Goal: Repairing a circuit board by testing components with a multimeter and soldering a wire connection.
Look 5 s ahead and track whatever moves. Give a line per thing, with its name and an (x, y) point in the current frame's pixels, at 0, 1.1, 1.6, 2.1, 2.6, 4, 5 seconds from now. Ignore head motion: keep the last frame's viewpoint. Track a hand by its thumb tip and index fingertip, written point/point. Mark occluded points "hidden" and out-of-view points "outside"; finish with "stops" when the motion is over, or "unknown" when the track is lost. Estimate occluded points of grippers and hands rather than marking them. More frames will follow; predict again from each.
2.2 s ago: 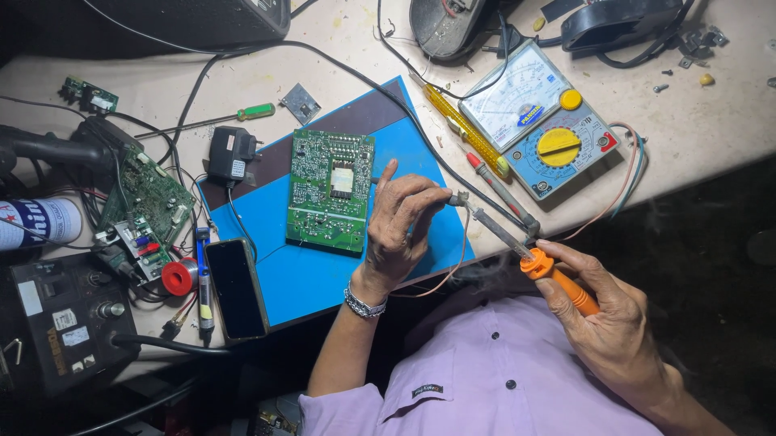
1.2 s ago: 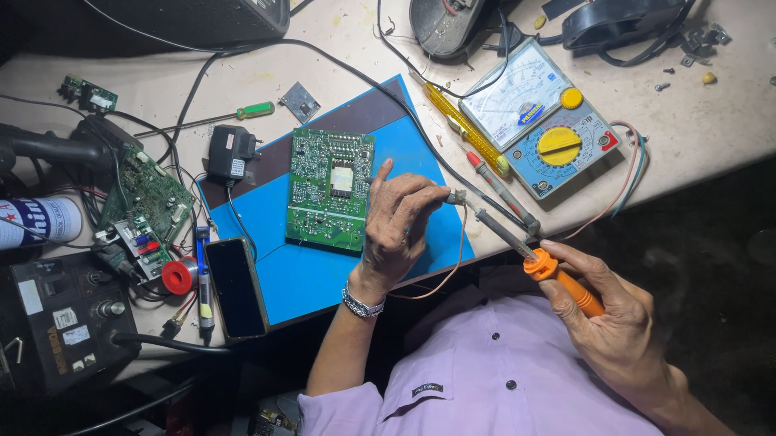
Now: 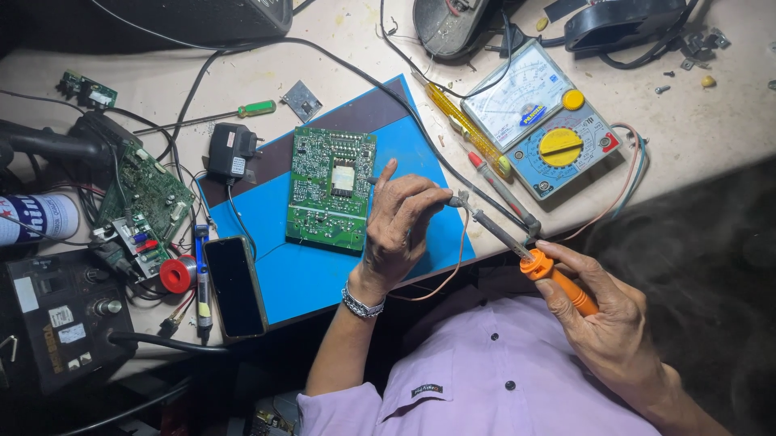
left hand: (437, 200)/(445, 191) (436, 201)/(446, 193) (437, 201)/(444, 193) (435, 200)/(444, 195) (433, 197)/(446, 193) (431, 207)/(440, 202) (425, 210)/(436, 205)

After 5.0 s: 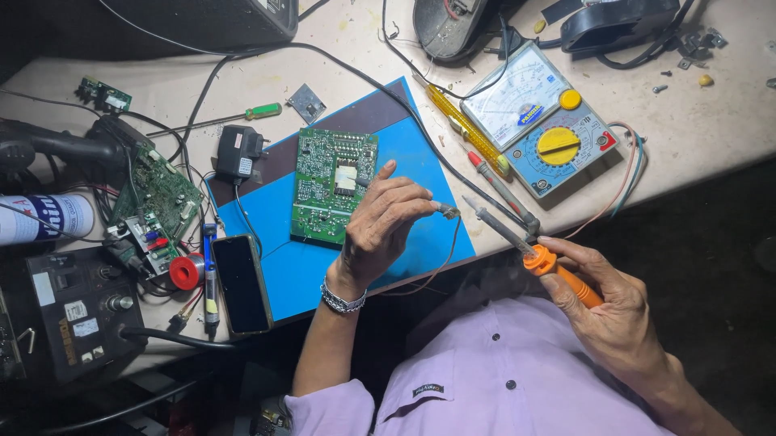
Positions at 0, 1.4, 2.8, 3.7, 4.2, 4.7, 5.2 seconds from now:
orange-handled soldering iron: (538, 259) (531, 264) (525, 268) (525, 275) (530, 270) (534, 266) (536, 262)
dark gray multimeter probe with wire: (413, 199) (414, 203) (418, 205) (418, 212) (417, 216) (414, 212) (410, 206)
left hand: (424, 207)/(434, 202) (414, 210)/(431, 204) (425, 215)/(430, 215) (419, 224)/(432, 222) (417, 231)/(431, 228) (418, 220)/(423, 219) (422, 212)/(423, 203)
right hand: (542, 285)/(544, 242) (536, 292)/(538, 248) (531, 294)/(533, 249) (531, 300)/(532, 257) (536, 298)/(539, 254) (538, 294)/(544, 250) (540, 289)/(543, 245)

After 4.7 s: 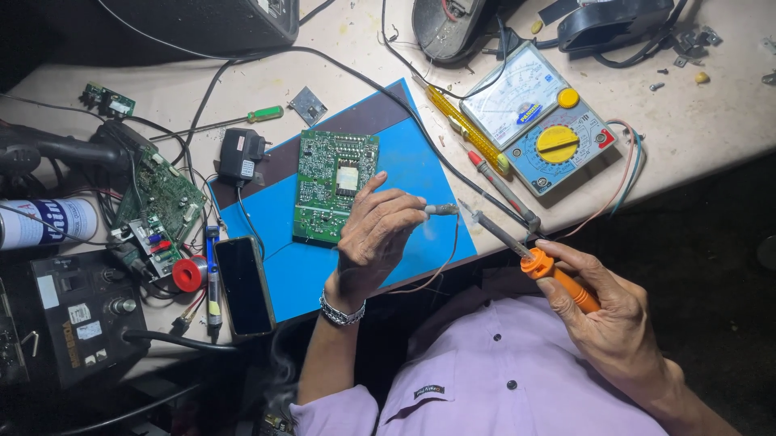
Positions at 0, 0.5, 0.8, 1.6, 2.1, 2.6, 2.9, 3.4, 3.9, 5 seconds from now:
left hand: (419, 217)/(424, 216) (422, 209)/(424, 200) (418, 211)/(420, 197) (416, 217)/(420, 202) (421, 214)/(419, 197) (424, 214)/(418, 196) (423, 215)/(417, 195) (432, 218)/(418, 195) (430, 215)/(416, 194) (428, 219)/(416, 202)
right hand: (539, 289)/(544, 246) (541, 285)/(544, 241) (551, 287)/(543, 246) (553, 284)/(545, 240) (532, 276)/(536, 237) (538, 275)/(543, 237) (537, 277)/(538, 236) (535, 278)/(537, 238) (556, 281)/(553, 239) (546, 284)/(542, 241)

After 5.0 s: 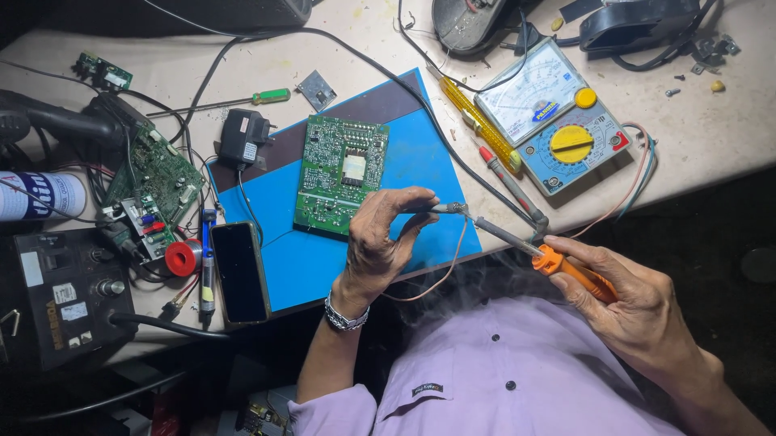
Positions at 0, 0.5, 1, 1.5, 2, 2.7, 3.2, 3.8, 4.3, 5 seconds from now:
orange-handled soldering iron: (546, 258) (544, 259) (548, 262) (546, 261) (542, 264) (542, 271) (542, 273) (552, 261) (506, 247) (494, 239)
dark gray multimeter probe with wire: (426, 208) (426, 210) (425, 210) (424, 210) (424, 213) (422, 219) (419, 218) (408, 209) (420, 214) (417, 208)
left hand: (438, 214)/(428, 196) (438, 214)/(429, 198) (438, 214)/(429, 197) (430, 211)/(430, 200) (435, 217)/(427, 207) (431, 224)/(427, 213) (430, 223)/(429, 212) (418, 212)/(418, 199) (426, 209)/(409, 187) (426, 212)/(406, 190)
right hand: (555, 285)/(553, 242) (551, 284)/(553, 241) (553, 288)/(555, 247) (556, 287)/(557, 246) (550, 290)/(550, 248) (551, 296)/(550, 256) (551, 298)/(549, 258) (559, 287)/(560, 245) (513, 270)/(514, 230) (499, 261)/(500, 223)

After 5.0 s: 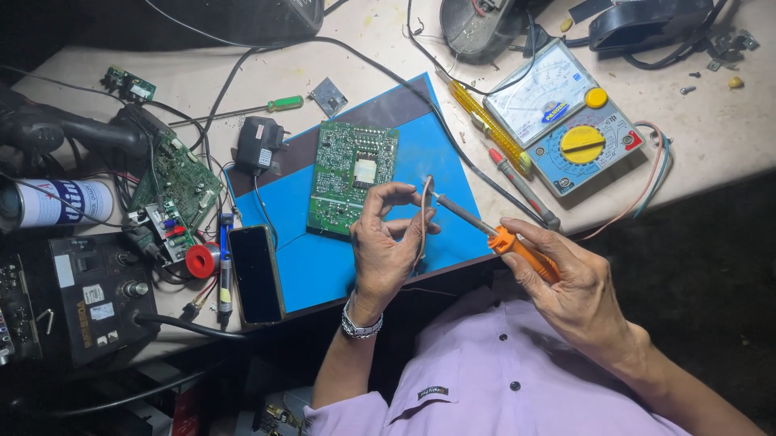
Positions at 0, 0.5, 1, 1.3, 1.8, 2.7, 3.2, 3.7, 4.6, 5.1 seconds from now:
orange-handled soldering iron: (501, 239) (507, 235) (507, 237) (508, 240) (508, 238) (510, 236) (536, 252) (538, 260) stops
dark gray multimeter probe with wire: (424, 208) (420, 207) (422, 211) (419, 209) (419, 210) (418, 208) (402, 217) (411, 194) stops
left hand: (433, 212)/(413, 191) (429, 211)/(411, 193) (425, 210)/(410, 194) (424, 211)/(408, 194) (423, 211)/(408, 193) (422, 209)/(404, 190) (412, 216)/(397, 205) (431, 218)/(435, 218) (423, 219)/(433, 215) (424, 214)/(428, 215)
right hand: (506, 260)/(507, 222) (510, 260)/(514, 219) (511, 259)/(514, 221) (514, 263)/(516, 223) (512, 260)/(515, 222) (513, 261)/(514, 220) (544, 277)/(543, 234) (548, 285)/(545, 247) stops

